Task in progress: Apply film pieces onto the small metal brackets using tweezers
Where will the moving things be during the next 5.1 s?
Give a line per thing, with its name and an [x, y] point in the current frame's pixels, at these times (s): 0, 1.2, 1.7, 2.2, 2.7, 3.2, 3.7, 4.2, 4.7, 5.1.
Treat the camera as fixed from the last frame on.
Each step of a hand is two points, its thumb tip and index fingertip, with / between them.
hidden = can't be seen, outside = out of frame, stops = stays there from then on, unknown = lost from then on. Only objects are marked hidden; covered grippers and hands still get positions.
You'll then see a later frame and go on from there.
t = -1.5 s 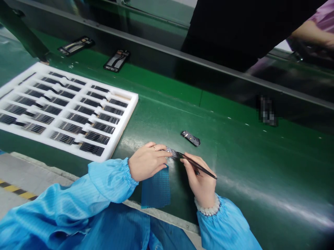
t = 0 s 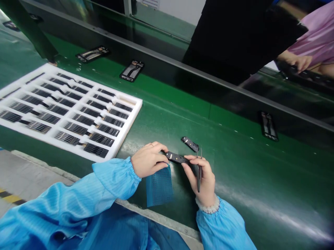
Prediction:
black tweezers: [199, 171] [206, 173] [202, 169] [193, 170] [195, 166] [200, 164] [199, 163] [198, 163] [198, 164] [199, 174]
blue film sheet: [159, 185] [163, 185] [163, 185] [161, 185] [160, 185] [157, 186] [152, 191] stops
small metal bracket: [175, 158] [190, 148] stops
left hand: [167, 164]/[167, 164] [167, 167]/[169, 162] [166, 167]/[166, 161] [167, 167]/[164, 165] [167, 167]/[166, 166] [168, 169]/[164, 168] [167, 171]/[164, 170] stops
right hand: [184, 165]/[189, 163] [196, 164]/[195, 153] [185, 167]/[183, 164] [178, 170]/[176, 163] [181, 167]/[179, 162] [186, 163]/[184, 160] [187, 160]/[186, 159] [186, 160]/[184, 159] [186, 162]/[184, 159] [185, 170]/[185, 165]

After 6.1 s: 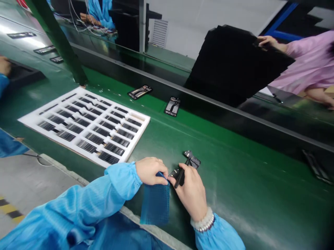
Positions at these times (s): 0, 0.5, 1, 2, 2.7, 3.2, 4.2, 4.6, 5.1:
black tweezers: [181, 174] [183, 175] [182, 178] [218, 185] [230, 170] [247, 177] [233, 173] stops
blue film sheet: [156, 201] [157, 187] [161, 185] stops
small metal bracket: [193, 159] [193, 159] [193, 159] [200, 155] [206, 157] [211, 158] [161, 118] hidden hidden
small metal bracket: [176, 172] [184, 169] [176, 166] hidden hidden hidden hidden hidden hidden
left hand: [166, 183]/[166, 179] [167, 168]/[166, 164] [169, 162]/[171, 154] [186, 162]/[197, 153] [213, 172]/[201, 160] [202, 159]/[203, 157] [158, 123]/[159, 120] [139, 117]/[144, 114] [141, 125]/[145, 116]
right hand: [173, 174]/[179, 165] [182, 174]/[185, 165] [187, 176]/[182, 167] [211, 178]/[209, 173] [224, 167]/[223, 163] [238, 171]/[239, 167] [224, 168]/[226, 165] stops

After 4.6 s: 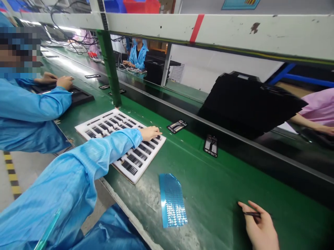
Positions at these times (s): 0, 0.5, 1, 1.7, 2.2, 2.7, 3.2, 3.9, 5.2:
black tweezers: [254, 214] [254, 215] [255, 215] [252, 213] [236, 211] [246, 217] [232, 224] [222, 226] [226, 222]
blue film sheet: [173, 201] [173, 201] [173, 201] [173, 201] [173, 201] [173, 201] [179, 217] [184, 226] [178, 226]
small metal bracket: hidden hidden hidden [149, 119] [200, 192] [194, 195] stops
left hand: [157, 136]/[161, 135] [157, 143]/[162, 136] [144, 131]/[146, 128] [150, 127]/[153, 126] [196, 191]/[197, 188] [188, 196]/[195, 180] [178, 202]/[184, 190] [184, 209]/[187, 201] [186, 212]/[182, 210]
right hand: [242, 203]/[247, 203] [242, 204]/[246, 203] [242, 204]/[246, 202] [241, 203]/[244, 201] [229, 203]/[228, 199] [237, 208]/[234, 196] [215, 213]/[212, 202] [204, 217]/[202, 207] [209, 213]/[207, 209]

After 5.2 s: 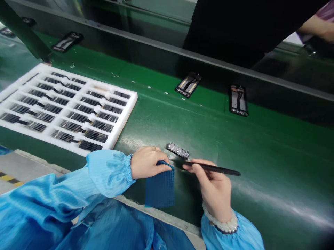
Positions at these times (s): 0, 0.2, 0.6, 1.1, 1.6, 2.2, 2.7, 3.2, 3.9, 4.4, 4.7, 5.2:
black tweezers: [210, 168] [214, 159] [212, 159] [212, 159] [210, 168] [195, 160] [202, 165] [215, 157] [203, 177] [199, 173] [199, 173] [211, 164]
small metal bracket: [178, 150] [181, 152] [180, 152] [180, 152] [181, 151] [181, 154] [178, 155] [194, 149] [191, 148] stops
right hand: [193, 164]/[191, 160] [201, 156]/[199, 153] [198, 154]/[197, 152] [197, 155]/[196, 153] [194, 162]/[193, 157] [184, 159]/[182, 154] [186, 164]/[190, 159] [201, 155]/[208, 150] [185, 172]/[184, 164] [182, 171]/[181, 165] [182, 171]/[181, 166] [197, 160]/[197, 159]

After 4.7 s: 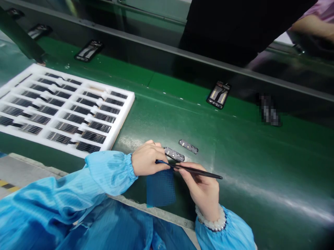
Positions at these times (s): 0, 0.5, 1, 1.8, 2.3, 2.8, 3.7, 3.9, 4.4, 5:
black tweezers: [197, 171] [208, 162] [207, 161] [204, 171] [187, 162] [203, 166] [208, 176] [205, 176] [202, 175] [201, 175]
small metal bracket: [174, 154] [177, 156] [177, 156] [177, 156] [174, 156] [178, 156] [187, 146] stops
right hand: [181, 169]/[180, 165] [195, 158]/[195, 157] [194, 158]/[194, 156] [190, 166]/[190, 162] [179, 164]/[177, 158] [186, 165]/[191, 162] [195, 171]/[193, 162] [189, 173]/[188, 165] [186, 173]/[183, 166] [185, 173]/[182, 168]

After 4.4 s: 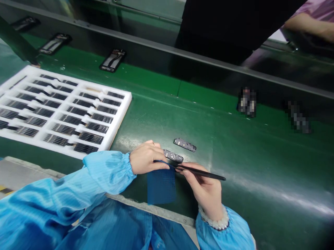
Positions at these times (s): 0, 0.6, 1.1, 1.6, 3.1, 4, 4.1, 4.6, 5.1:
black tweezers: [200, 172] [199, 172] [198, 172] [198, 172] [198, 172] [198, 173] [198, 173] [206, 166] [205, 161]
blue film sheet: [161, 183] [161, 184] [162, 186] [161, 186] [159, 186] [160, 186] [160, 186] [161, 187] [159, 191]
right hand: [184, 171]/[181, 164] [183, 171]/[181, 166] [183, 171]/[180, 166] [182, 172]/[180, 166] [183, 171]/[180, 166] [182, 171]/[180, 166] [183, 171]/[180, 166] [193, 164]/[190, 161] [194, 157]/[191, 156]

